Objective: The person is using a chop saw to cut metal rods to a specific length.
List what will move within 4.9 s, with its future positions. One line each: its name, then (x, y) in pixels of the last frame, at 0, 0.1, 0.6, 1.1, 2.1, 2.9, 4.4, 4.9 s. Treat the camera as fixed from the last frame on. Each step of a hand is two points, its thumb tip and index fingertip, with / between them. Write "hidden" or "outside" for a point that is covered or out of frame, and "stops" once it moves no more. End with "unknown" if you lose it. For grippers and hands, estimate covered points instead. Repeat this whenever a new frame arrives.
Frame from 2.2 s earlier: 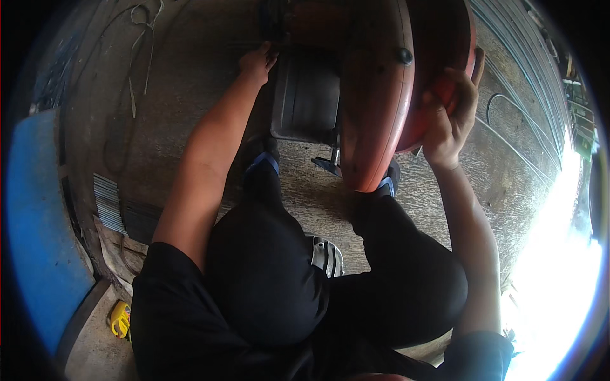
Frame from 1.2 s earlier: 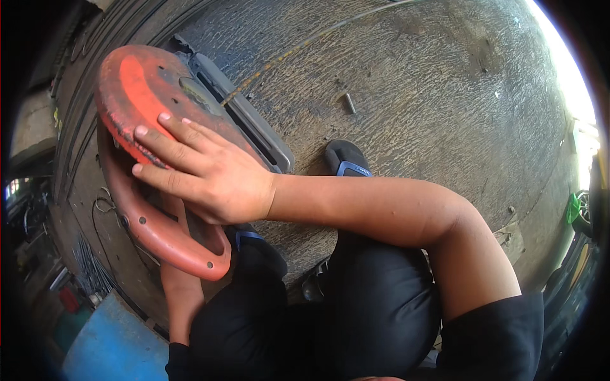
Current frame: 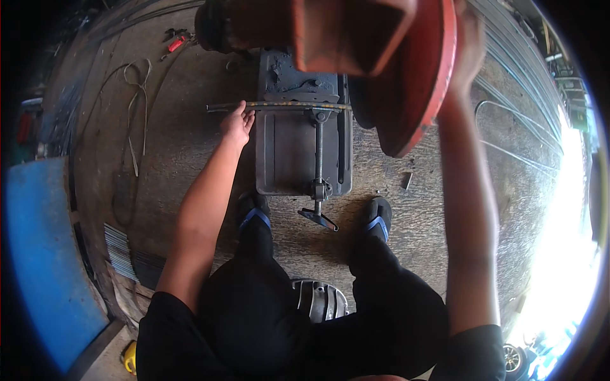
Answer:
red chop saw: (357, 43) (356, 40) (356, 40) (356, 40) (356, 40) (356, 40) (356, 40) (350, 56)
long steel rod: (345, 108) (345, 107) (355, 107) (359, 107) (356, 107) (354, 107) (344, 108) (336, 108)

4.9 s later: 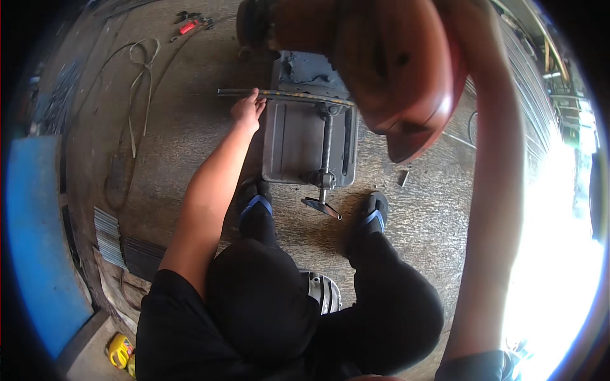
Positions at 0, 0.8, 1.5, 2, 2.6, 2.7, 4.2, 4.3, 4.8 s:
red chop saw: (381, 57) (354, 102) (370, 104) (375, 107) (350, 105) (350, 108) (342, 106) (342, 109) (344, 116)
long steel rod: (351, 103) (455, 143) (437, 145) stops
short dark metal rod: (272, 96) (236, 93) hidden hidden (230, 119) (227, 121) (213, 179) stops
left hand: (257, 89)/(255, 94) (254, 93)/(257, 92) (230, 83)/(244, 81) (218, 74)/(234, 72) (188, 137)/(196, 136) (190, 134)/(198, 134) (358, 246)/(351, 242) (341, 219)/(334, 218) (330, 204)/(325, 203)
right hand: (438, 10)/outside (407, 103)/(433, 66) (381, 129)/(418, 94) (384, 126)/(423, 96) (388, 137)/(412, 83) (390, 137)/(413, 82) (383, 122)/(382, 94) (381, 124)/(382, 94) (381, 126)/(403, 86)

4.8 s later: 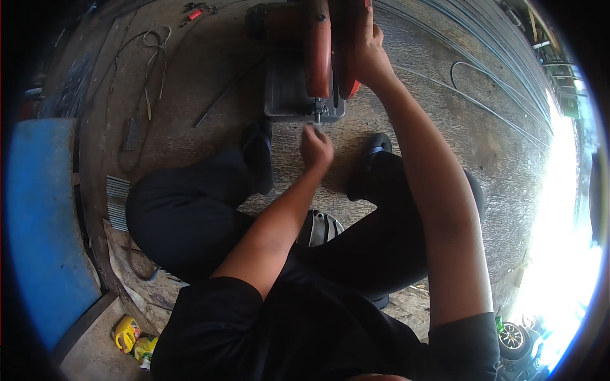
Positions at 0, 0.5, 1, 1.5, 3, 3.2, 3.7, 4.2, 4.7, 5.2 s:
left hand: (326, 134)/(322, 136) (309, 129)/(318, 132) (331, 168)/(326, 164) (332, 156)/(333, 151) (316, 121)/(321, 123) (333, 147)/(331, 145) (314, 125)/(316, 124) (307, 127)/(313, 128) (299, 124)/(302, 124) (307, 131)/(314, 133)
right hand: (351, 46)/(358, 15) (347, 46)/(366, 12) (345, 48)/(368, 4) (346, 43)/(373, 12) (344, 44)/(376, 7) stops

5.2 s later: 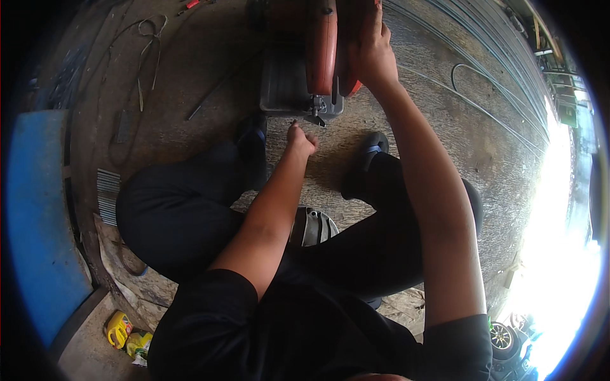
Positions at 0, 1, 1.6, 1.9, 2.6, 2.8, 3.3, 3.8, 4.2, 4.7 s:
left hand: (303, 126)/(310, 129) (302, 116)/(311, 115) (322, 117)/(322, 117) (309, 118)/(311, 118) (291, 119)/(296, 120) (299, 117)/(299, 118) (319, 122)/(304, 118) (301, 111)/(305, 119) (313, 122)/(318, 126) (312, 124)/(317, 124)
right hand: (353, 37)/(387, 4) (352, 38)/(385, 5) (351, 36)/(387, 3) (390, 3)/outside (336, 113)/(331, 125) (335, 119)/(335, 124) (323, 130)/(327, 131) (317, 130)/(323, 130) (317, 125)/(326, 128) (305, 124)/(309, 122)

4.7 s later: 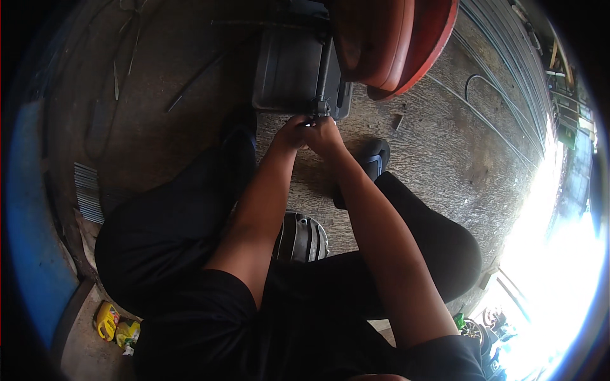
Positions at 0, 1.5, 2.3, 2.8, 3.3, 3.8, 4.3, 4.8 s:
red chop saw: (362, 33) (362, 33) (362, 33) (362, 33) (378, 17) (374, 19) (383, 27) (377, 27)
left hand: (310, 125)/(315, 124) (308, 123)/(317, 125) (315, 123)/(301, 122) (300, 66)/(290, 74) (375, 1)/outside (385, 6)/outside (402, 10)/outside (413, 9)/outside
right hand: (303, 127)/(308, 123) (312, 130)/(325, 134) (321, 129)/(323, 128) (322, 125)/(311, 127) (321, 114)/(303, 109) stops

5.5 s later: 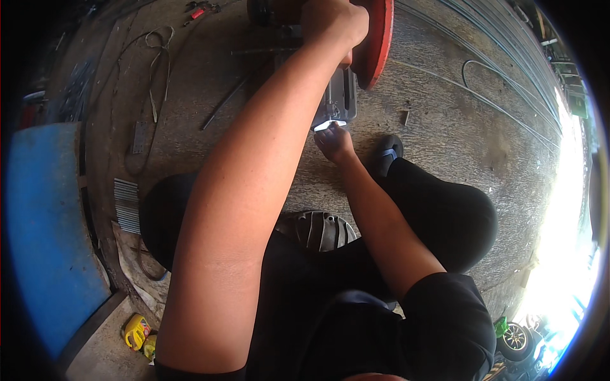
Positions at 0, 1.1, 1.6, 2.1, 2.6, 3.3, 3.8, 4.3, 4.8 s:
red chop saw: (335, 29) (336, 33) (338, 33) (343, 23) (338, 13) (334, 22) (334, 27) (333, 31) (332, 32)
left hand: (353, 7)/outside (353, 9)/(325, 2) (356, 6)/outside outside outside (345, 19)/(336, 19) (344, 37)/(326, 29) (344, 46)/(324, 37) (346, 55)/(324, 44)
right hand: (319, 135)/(316, 133) (327, 134)/(323, 130) (335, 123)/(329, 122) (380, 5)/outside outside outside (372, 17)/(388, 10) (371, 24)/(388, 17) (372, 31)/(385, 22)

